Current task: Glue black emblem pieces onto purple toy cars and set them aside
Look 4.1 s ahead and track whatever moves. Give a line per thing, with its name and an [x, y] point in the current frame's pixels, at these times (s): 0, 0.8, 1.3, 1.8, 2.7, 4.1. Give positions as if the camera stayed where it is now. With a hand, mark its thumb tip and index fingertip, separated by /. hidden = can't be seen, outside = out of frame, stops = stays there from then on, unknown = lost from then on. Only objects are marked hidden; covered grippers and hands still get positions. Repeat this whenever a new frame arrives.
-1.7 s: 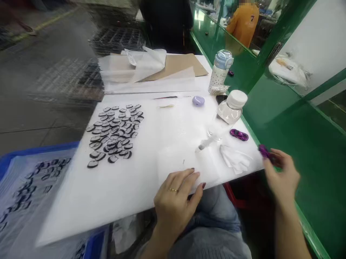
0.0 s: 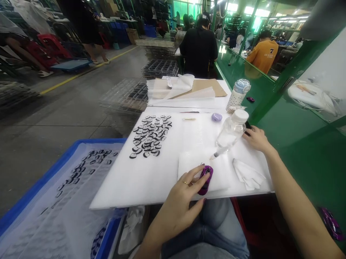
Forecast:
purple toy car: [205, 180] [212, 184] [214, 187] stops
glue syringe: [221, 152] [221, 152] [222, 152] [247, 166] [246, 171] [226, 152]
left hand: [198, 195]/[212, 174] [211, 193]/[216, 173] [212, 196]/[215, 174] stops
right hand: [243, 131]/[244, 129] [245, 136]/[248, 129] [220, 160]/[219, 151] [262, 170]/[239, 180] [267, 168]/[244, 183] [236, 147]/[229, 143]

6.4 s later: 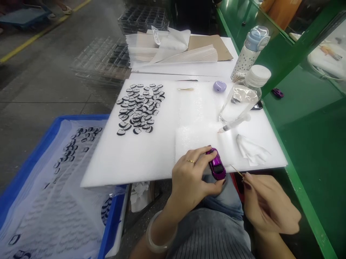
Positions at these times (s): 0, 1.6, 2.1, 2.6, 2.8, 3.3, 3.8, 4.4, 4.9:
purple toy car: [216, 164] [213, 154] stops
white wiping cloth: [252, 150] hidden hidden [292, 141] [271, 149] [264, 160] [228, 161] [242, 157] [232, 162]
small black emblem piece: hidden hidden hidden hidden [129, 165] [150, 184] [211, 164] [216, 166] [217, 160]
left hand: [219, 172]/[216, 153] [83, 151]/[81, 152] [103, 129]/[99, 131] unknown

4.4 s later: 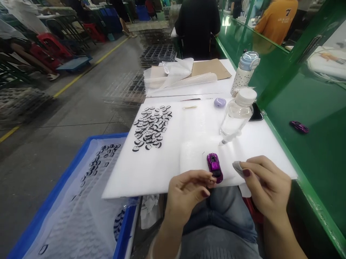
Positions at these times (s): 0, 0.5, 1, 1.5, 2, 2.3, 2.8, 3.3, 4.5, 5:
purple toy car: [215, 167] [215, 165] [215, 167] [214, 168] [215, 168] [215, 167] [327, 188] hidden hidden hidden
purple toy car: [298, 127] [298, 127] [298, 127] [298, 127] [298, 127] [298, 127] [298, 127] [292, 135] [211, 173] [215, 175]
white wiping cloth: [239, 170] [233, 174] [232, 173] [233, 170] [244, 164] [259, 154] stops
small black emblem piece: [212, 178] [217, 173] [216, 171] [215, 173] hidden hidden hidden hidden hidden hidden
left hand: [211, 186]/[211, 176] [219, 175]/[218, 166] [212, 171]/[214, 162] [212, 177]/[214, 162] [216, 179]/[215, 170] [220, 193]/[211, 166] [213, 176]/[214, 170] [213, 175]/[214, 169] [207, 183]/[217, 169] [213, 186]/[216, 167]
right hand: [242, 168]/[236, 168] [225, 170]/[222, 171] [222, 170]/[222, 171] [225, 169]/[225, 171] [244, 161]/[240, 161] [233, 159]/[234, 151] [327, 180]/[333, 179] [292, 146]/[303, 132] [251, 121]/[259, 113] [288, 117]/[287, 107]

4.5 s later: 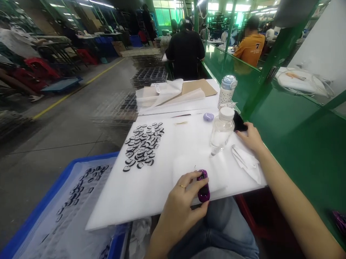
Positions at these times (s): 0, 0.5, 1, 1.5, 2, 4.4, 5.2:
purple toy car: [203, 186] [206, 187] [204, 185] [204, 185] [204, 186] [203, 178] [203, 178]
glue syringe: [218, 150] [218, 150] [243, 170] [233, 171] [235, 173] hidden [203, 153]
left hand: [201, 197]/[209, 181] [206, 200]/[208, 179] [211, 198]/[206, 177] [210, 196]/[207, 176] [210, 196]/[207, 177] [89, 188]/[85, 190] [86, 178]/[86, 182]
right hand: [237, 131]/[243, 124] [264, 128]/[262, 119] [238, 166]/[230, 178] [258, 157]/[237, 183] [257, 163]/[235, 183] unknown

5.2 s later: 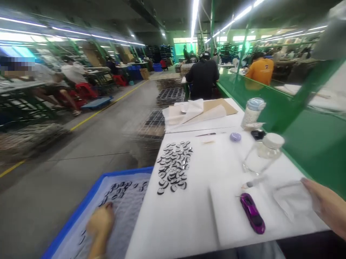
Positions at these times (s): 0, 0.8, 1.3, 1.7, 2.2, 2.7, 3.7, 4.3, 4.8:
white wiping cloth: [295, 198] [305, 142] [300, 131] [294, 141] [277, 208] [251, 218] [271, 217] [270, 219] [270, 221]
clear bottle with white cap: [263, 155] [277, 153] [274, 145] [261, 147] stops
small black emblem piece: hidden hidden hidden hidden [256, 223] [256, 234] [261, 226] [259, 222] [256, 221]
left hand: [115, 196]/[114, 200] [181, 230]/[182, 223] [186, 225]/[181, 224] [221, 230]/[216, 226] [252, 220]/[253, 213] [255, 234]/[255, 222] [260, 232]/[259, 222] [252, 221]/[254, 212] [257, 225]/[251, 209]
right hand: [315, 174]/[321, 176] [305, 139]/[305, 138] [300, 135]/[299, 130] [321, 132]/[315, 142] [271, 206]/[275, 212] [271, 228]/[263, 227] [269, 216]/[264, 215] [264, 218]/[263, 218] [264, 218]/[266, 222]

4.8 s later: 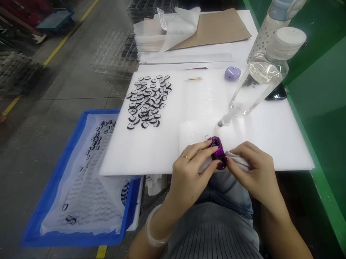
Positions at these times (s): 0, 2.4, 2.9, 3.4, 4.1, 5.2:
purple toy car: hidden hidden hidden [259, 152] [221, 162] [221, 159]
glue syringe: [228, 118] [228, 118] [228, 118] [228, 118] [290, 125] [283, 147]
white wiping cloth: [237, 160] hidden [269, 127] stops

